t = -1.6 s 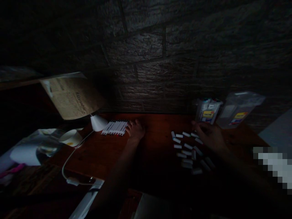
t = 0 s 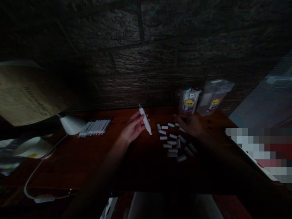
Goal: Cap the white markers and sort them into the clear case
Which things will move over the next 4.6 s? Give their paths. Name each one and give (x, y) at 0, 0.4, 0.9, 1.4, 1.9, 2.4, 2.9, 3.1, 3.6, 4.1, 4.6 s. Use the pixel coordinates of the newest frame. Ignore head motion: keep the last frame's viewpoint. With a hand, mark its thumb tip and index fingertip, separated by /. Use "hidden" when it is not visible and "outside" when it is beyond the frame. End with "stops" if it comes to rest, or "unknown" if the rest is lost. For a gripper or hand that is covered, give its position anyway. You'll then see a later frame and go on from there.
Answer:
white dual-tip marker: (146, 120) (145, 120) (144, 122) (144, 122) (150, 122) (148, 126) (151, 133) (152, 133) (150, 124) (151, 122) (149, 119)
left hand: (144, 116)/(144, 110) (144, 115)/(143, 115) (144, 114)/(142, 115) (144, 114)/(143, 117) (149, 115)/(152, 116) (149, 122)/(155, 120) (154, 133)/(157, 129) (155, 134)/(159, 131) (154, 118)/(156, 119) (151, 116)/(154, 114) (150, 116)/(151, 113)
right hand: (174, 115)/(176, 122) (174, 115)/(176, 123) (173, 116)/(175, 123) (174, 115)/(175, 123) (177, 115)/(174, 113) (172, 123)/(169, 118) (171, 123)/(169, 119) (171, 123)/(169, 119) (172, 126)/(169, 125) (167, 133)/(165, 133) (171, 135)/(170, 134)

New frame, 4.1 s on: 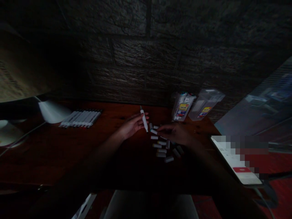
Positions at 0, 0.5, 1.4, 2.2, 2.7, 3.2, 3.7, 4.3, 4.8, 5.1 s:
white dual-tip marker: (144, 120) (143, 117) (145, 122) (135, 112) (136, 113) (144, 124) (147, 135) (148, 134) (154, 129) (157, 127)
white marker cap: (154, 137) (154, 137) (154, 137) hidden hidden (162, 121) (163, 119) (159, 121) (163, 116) (162, 114)
left hand: (145, 114)/(148, 113) (144, 113)/(145, 112) (148, 116)/(147, 116) (137, 104)/(138, 108) (138, 105)/(139, 110) (148, 119)/(150, 119) (154, 132)/(156, 129) (155, 132)/(157, 129) (153, 125)/(157, 129) (156, 132)/(158, 134)
right hand: (159, 133)/(157, 133) (162, 135)/(161, 134) (154, 137)/(153, 135) (138, 152)/(134, 151) (151, 145)/(147, 144) (161, 121)/(162, 119) (165, 120)/(165, 116) (162, 124)/(158, 116) (160, 123)/(160, 110) (161, 121)/(162, 109)

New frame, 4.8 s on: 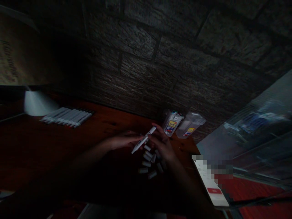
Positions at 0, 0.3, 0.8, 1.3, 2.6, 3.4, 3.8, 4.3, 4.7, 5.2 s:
white dual-tip marker: (143, 141) (146, 139) (160, 135) (166, 139) (170, 143) (149, 141) (144, 138) (135, 127) (133, 129) (131, 124)
white marker cap: (152, 130) (152, 128) (171, 126) (175, 129) (180, 135) hidden hidden (129, 117) (130, 119) (125, 116)
left hand: (142, 138)/(145, 142) (144, 145)/(145, 146) (142, 129)/(142, 134) (140, 127)/(139, 132) (139, 127)/(138, 131) (145, 147)/(150, 130) (146, 141)/(150, 138) (138, 122)/(135, 131) (136, 120)/(133, 131) (133, 119)/(132, 127)
right hand: (149, 137)/(151, 124) (150, 134)/(153, 123) (165, 128)/(161, 126) (179, 125)/(174, 133) (182, 128)/(178, 133) (156, 131)/(154, 133) (151, 135)/(149, 134) (155, 133)/(152, 134) (159, 133)/(159, 133) (160, 138)/(159, 138)

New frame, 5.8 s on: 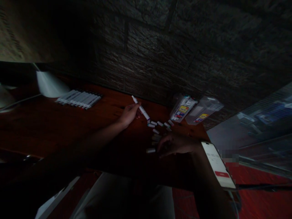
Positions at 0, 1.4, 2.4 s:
white dual-tip marker: (141, 108) (139, 104) (147, 117)
white marker cap: (162, 155) (158, 117) (161, 116)
left hand: (140, 104)/(141, 111) (143, 106)/(143, 106) (152, 119)/(155, 115)
right hand: (161, 158)/(157, 155) (158, 119)/(158, 114) (163, 119)/(162, 113)

